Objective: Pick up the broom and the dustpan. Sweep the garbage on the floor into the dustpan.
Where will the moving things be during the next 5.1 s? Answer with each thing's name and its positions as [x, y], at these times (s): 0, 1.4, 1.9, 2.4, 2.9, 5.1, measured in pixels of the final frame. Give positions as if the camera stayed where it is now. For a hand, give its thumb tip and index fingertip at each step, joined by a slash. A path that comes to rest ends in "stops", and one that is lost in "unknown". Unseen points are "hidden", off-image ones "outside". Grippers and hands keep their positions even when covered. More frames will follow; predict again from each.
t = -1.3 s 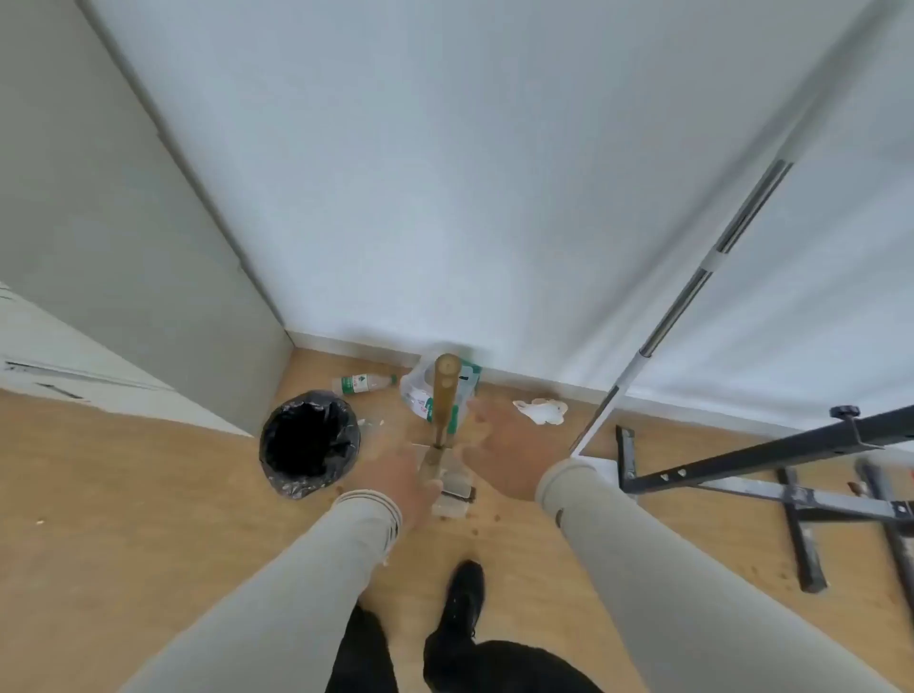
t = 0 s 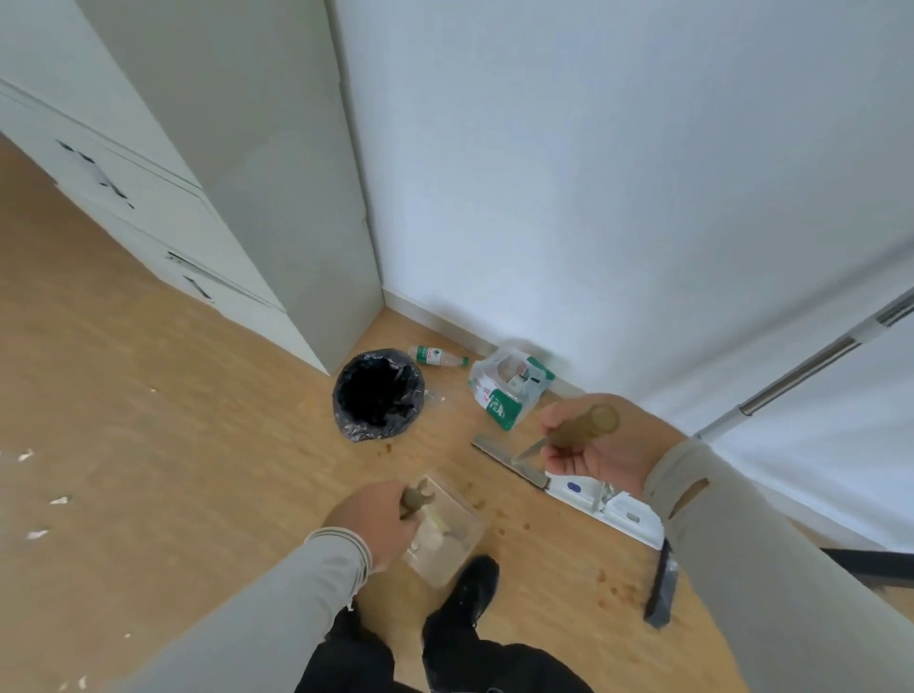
long-handled broom with wooden grip: [531, 451] hidden [429, 451] [434, 543] [389, 591] [367, 634]
translucent long-handled dustpan: [441, 529] [392, 498] [358, 542] [284, 639] [275, 616] [262, 645]
small plastic bottle with green label: [438, 357] hidden [407, 331] stops
left hand: [421, 509]/[412, 514] [364, 534]/[363, 529] [326, 579]/[325, 566] [260, 665]/[260, 644] [249, 637]/[251, 613] [247, 659]/[244, 645]

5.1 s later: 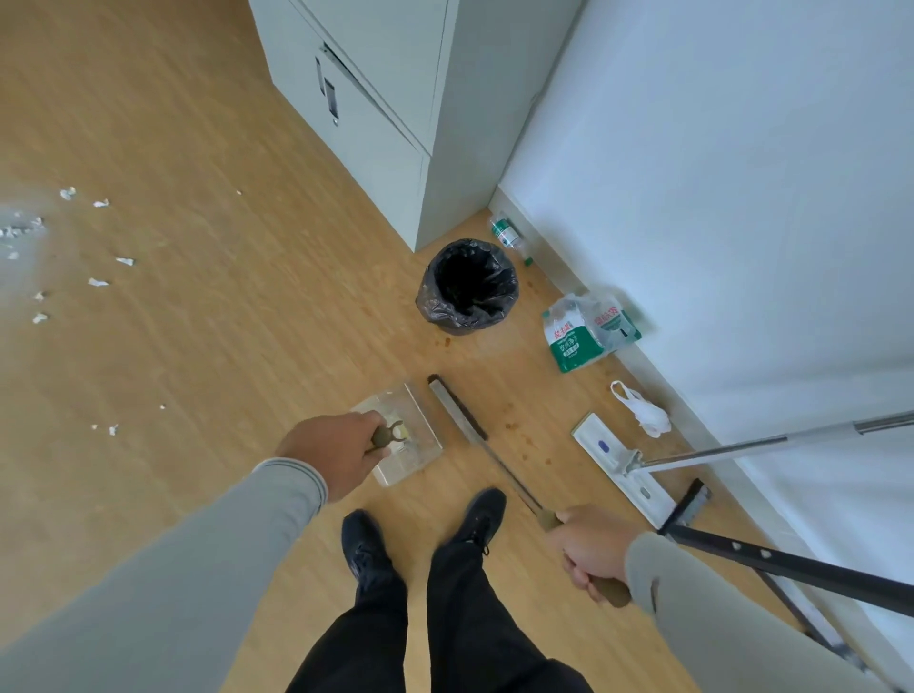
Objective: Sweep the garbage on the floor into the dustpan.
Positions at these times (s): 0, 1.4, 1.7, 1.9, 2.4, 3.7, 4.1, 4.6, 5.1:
long-handled broom with wooden grip: [500, 464] [447, 424] [387, 475] [401, 455] [320, 323] [96, 12] [90, 28] [8, 36] outside
translucent long-handled dustpan: [400, 434] [316, 458] [306, 469] [305, 474] [210, 408] outside outside outside outside
left hand: [389, 440]/[379, 428] [286, 467]/[277, 461] [288, 470]/[270, 468] [278, 460]/[264, 475] [97, 450]/[94, 458] outside outside outside outside
right hand: [568, 560]/[562, 558] [527, 497]/[504, 468] [453, 528]/[455, 523] [507, 496]/[484, 479] [404, 338]/[409, 353] [151, 33]/[146, 47] [139, 54]/[139, 67] [69, 20]/[85, 42] outside/[18, 44]

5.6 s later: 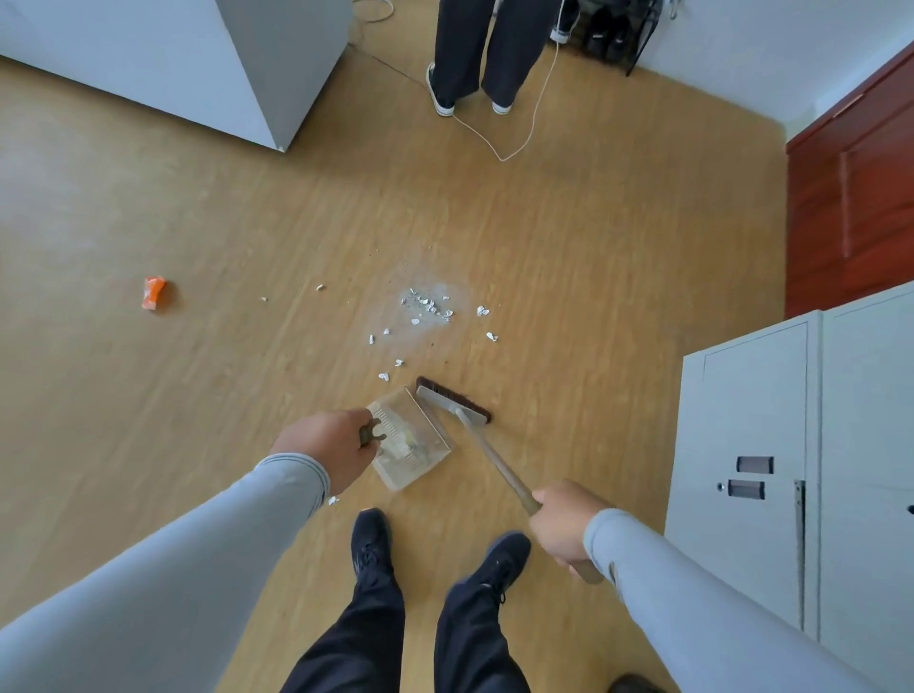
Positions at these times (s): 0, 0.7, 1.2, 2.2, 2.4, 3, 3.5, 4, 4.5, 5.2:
long-handled broom with wooden grip: [488, 450] [512, 466] [621, 312] [629, 310] [612, 335] [606, 342] [575, 318] [447, 363] [401, 371] [347, 338]
translucent long-handled dustpan: [406, 440] [389, 440] [494, 362] [525, 327] [527, 331] [527, 341] [463, 360] [322, 388] [288, 390] [277, 347]
left hand: [373, 433]/[363, 434] [370, 439]/[358, 446] [468, 356]/[457, 362] [508, 319]/[497, 328] [508, 315]/[497, 324] [509, 322]/[499, 329] [411, 382]/[404, 387] [285, 397]/[276, 405] [256, 383]/[250, 391] [243, 322]/[234, 330]
right hand: [548, 523]/[532, 499] [607, 539]/[597, 502] [677, 366]/[656, 373] [688, 345]/[668, 354] [696, 356]/[668, 346] [696, 361]/[669, 352] [655, 349]/[631, 334] [495, 407]/[483, 416] [483, 418]/[481, 396] [378, 352]/[366, 359]

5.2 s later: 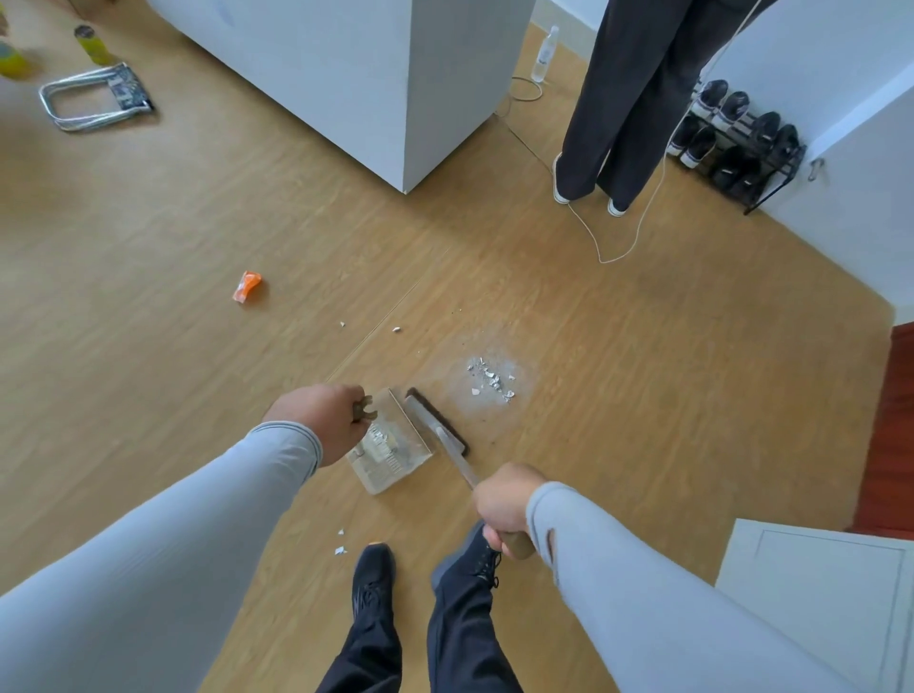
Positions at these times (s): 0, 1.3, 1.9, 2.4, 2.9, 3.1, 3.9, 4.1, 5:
long-handled broom with wooden grip: [463, 466] [494, 495] [607, 414] [569, 451] [624, 435] [576, 456] [572, 447] [615, 441] [592, 332]
translucent long-handled dustpan: [386, 444] [382, 456] [449, 427] [503, 412] [504, 411] [502, 417] [499, 409] [501, 402] [509, 375]
pile of white paper scraps: [491, 379] [491, 379] [491, 379] [491, 369] [491, 367] [492, 368] [493, 360] stops
left hand: [364, 409]/[351, 414] [363, 425]/[353, 428] [413, 402]/[402, 404] [491, 387]/[482, 389] [486, 384]/[475, 389] [487, 385]/[475, 390] [484, 383]/[474, 384] [485, 382]/[471, 383] [487, 374]/[471, 378]
right hand: [491, 494]/[476, 497] [578, 560]/[563, 527] [657, 493]/[641, 472] [624, 529]/[602, 527] [699, 511]/[668, 494] [648, 526]/[624, 526] [657, 509]/[623, 482] [728, 514]/[689, 483] [642, 384]/[630, 386]

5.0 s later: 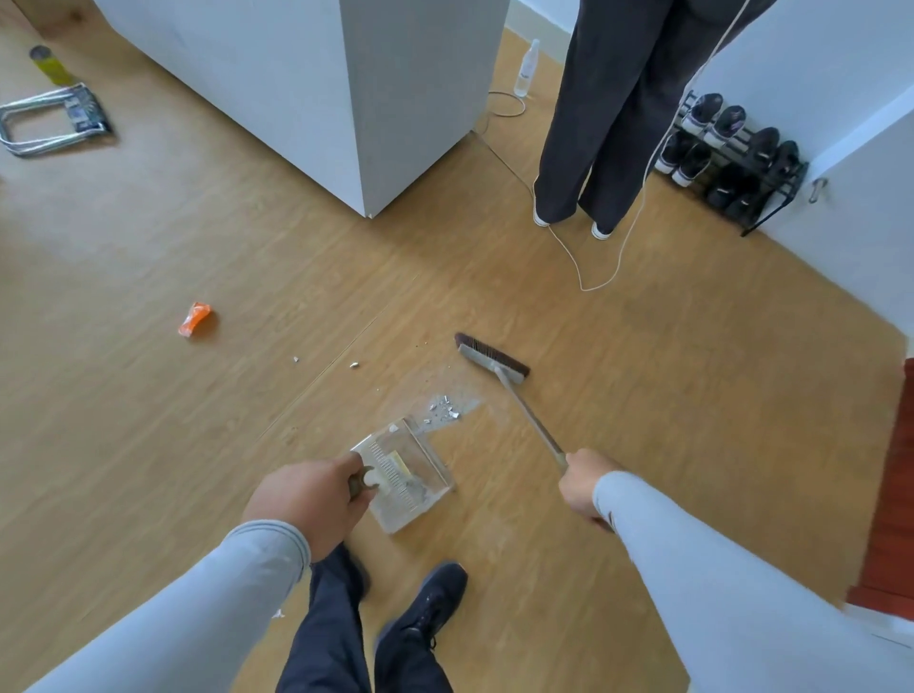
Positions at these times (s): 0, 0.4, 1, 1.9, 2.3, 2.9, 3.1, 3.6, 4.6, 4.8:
long-handled broom with wooden grip: [524, 406] [541, 438] [479, 388] [502, 426] [543, 455] [516, 496] [479, 505] [520, 462] [454, 527] [474, 519]
translucent long-handled dustpan: [401, 476] [387, 478] [385, 465] [392, 482] [393, 491] [401, 467] [397, 465] [395, 463] [381, 483] [369, 483]
pile of white paper scraps: [444, 410] [444, 410] [444, 410] [441, 428] [456, 440] [456, 435] [430, 442] [394, 464] hidden hidden
left hand: [371, 476]/[352, 480] [373, 476]/[356, 477] [374, 474]/[359, 475] [372, 476]/[357, 474] [370, 490]/[352, 491] [361, 447]/[347, 444] [365, 446]/[352, 442] [367, 445]/[355, 438] [364, 455]/[352, 454] [356, 461]/[342, 460]
right hand: [575, 477]/[567, 472] [661, 541]/[644, 511] [568, 454]/[545, 428] [608, 485]/[581, 465] [696, 516]/[658, 491] [538, 605]/[524, 583] [530, 620]/[518, 562] [570, 565]/[561, 541] [519, 639]/[502, 581] [597, 638]/[579, 564]

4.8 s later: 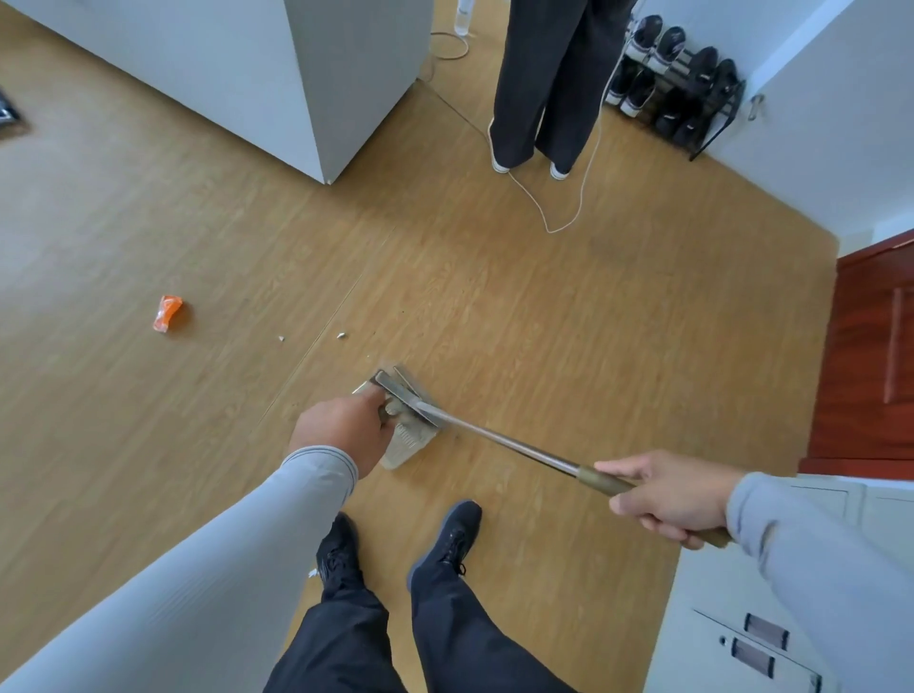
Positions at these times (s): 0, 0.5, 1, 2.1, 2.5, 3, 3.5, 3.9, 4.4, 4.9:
long-handled broom with wooden grip: [500, 439] [495, 436] [481, 463] [439, 416] [339, 323] [395, 391] [412, 392] [354, 439] [362, 444] [449, 411]
translucent long-handled dustpan: [403, 424] [373, 436] [363, 442] [283, 449] [237, 424] [215, 434] [254, 433] [243, 439] stops
left hand: [388, 407]/[374, 409] [339, 430]/[326, 429] [338, 425]/[325, 423] [216, 442]/[200, 447] [176, 431]/[160, 436] [176, 420]/[158, 429] [219, 420]/[205, 424] [212, 416]/[197, 422] [211, 422]/[200, 425] [207, 429]/[195, 434]
right hand: [618, 506]/[593, 458] [522, 518]/[518, 489] [597, 580]/[580, 516] [490, 506]/[494, 461] [406, 381]/[400, 353] [512, 443]/[497, 414] [446, 460]/[444, 437] [473, 507]/[465, 464] [410, 516]/[409, 473] [542, 511]/[542, 468]

